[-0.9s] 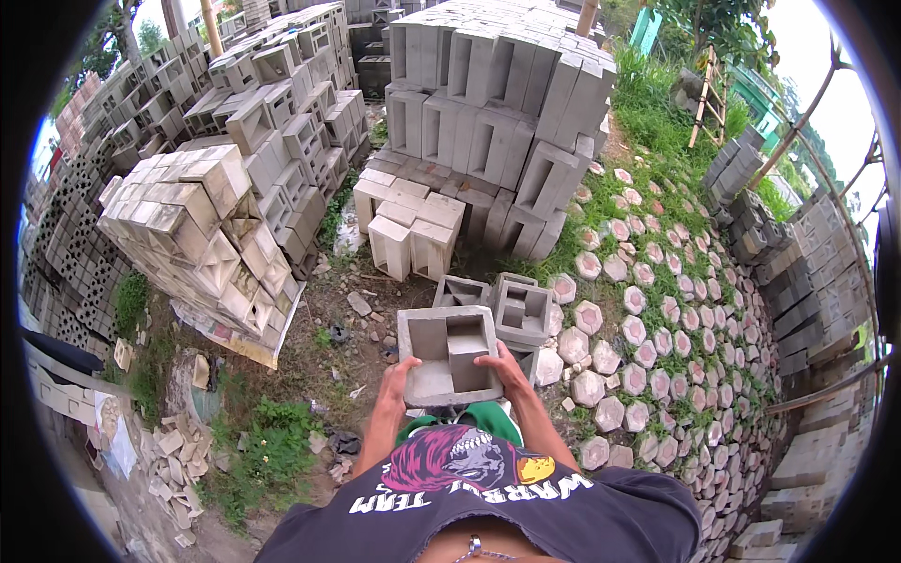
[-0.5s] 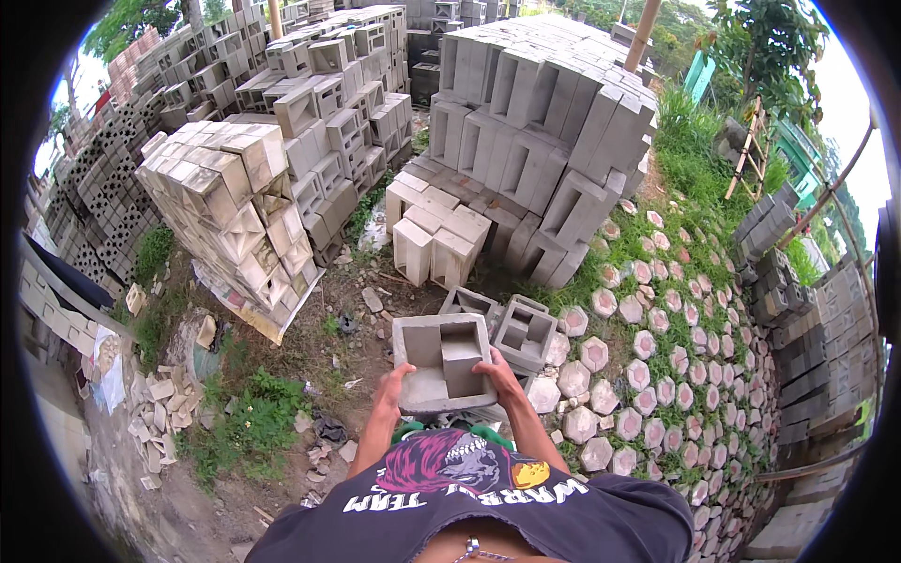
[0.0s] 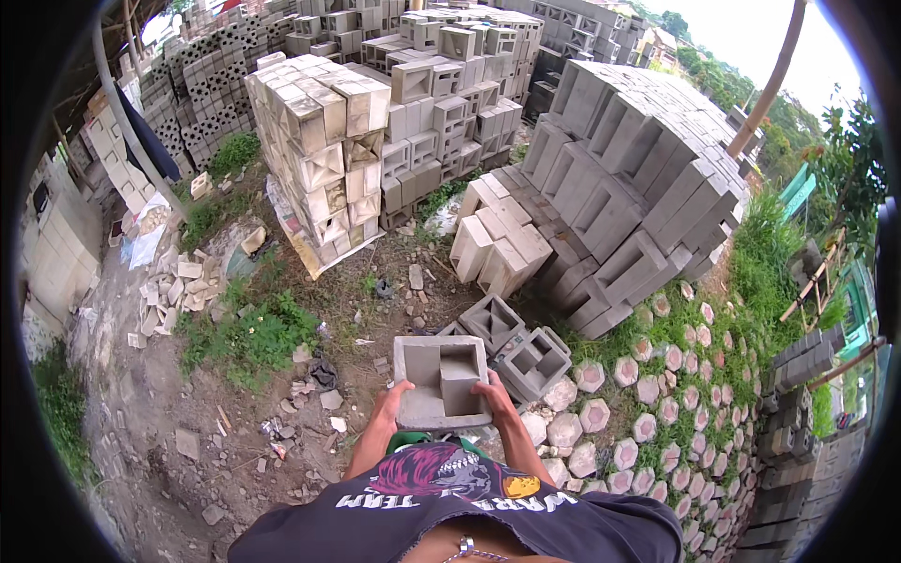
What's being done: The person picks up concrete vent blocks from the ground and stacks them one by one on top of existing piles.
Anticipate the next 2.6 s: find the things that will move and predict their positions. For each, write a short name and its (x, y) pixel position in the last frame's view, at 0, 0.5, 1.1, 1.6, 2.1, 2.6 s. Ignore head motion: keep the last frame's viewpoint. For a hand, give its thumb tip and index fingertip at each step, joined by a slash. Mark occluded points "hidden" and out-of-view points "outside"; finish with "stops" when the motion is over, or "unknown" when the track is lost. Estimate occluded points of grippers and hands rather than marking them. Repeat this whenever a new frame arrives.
gray square concrete vent block: (441, 380) (380, 400) (273, 490) (262, 535) (227, 532) outside
left hand: (411, 384)/(417, 388) (354, 420)/(361, 419) (276, 520)/(284, 514) (273, 560)/(280, 553) (239, 556)/(246, 549) outside
right hand: (473, 388)/(478, 368) (412, 394)/(407, 371) (280, 465)/(266, 453) (253, 506)/(247, 507) (215, 506)/(214, 507) (212, 545)/(211, 546)

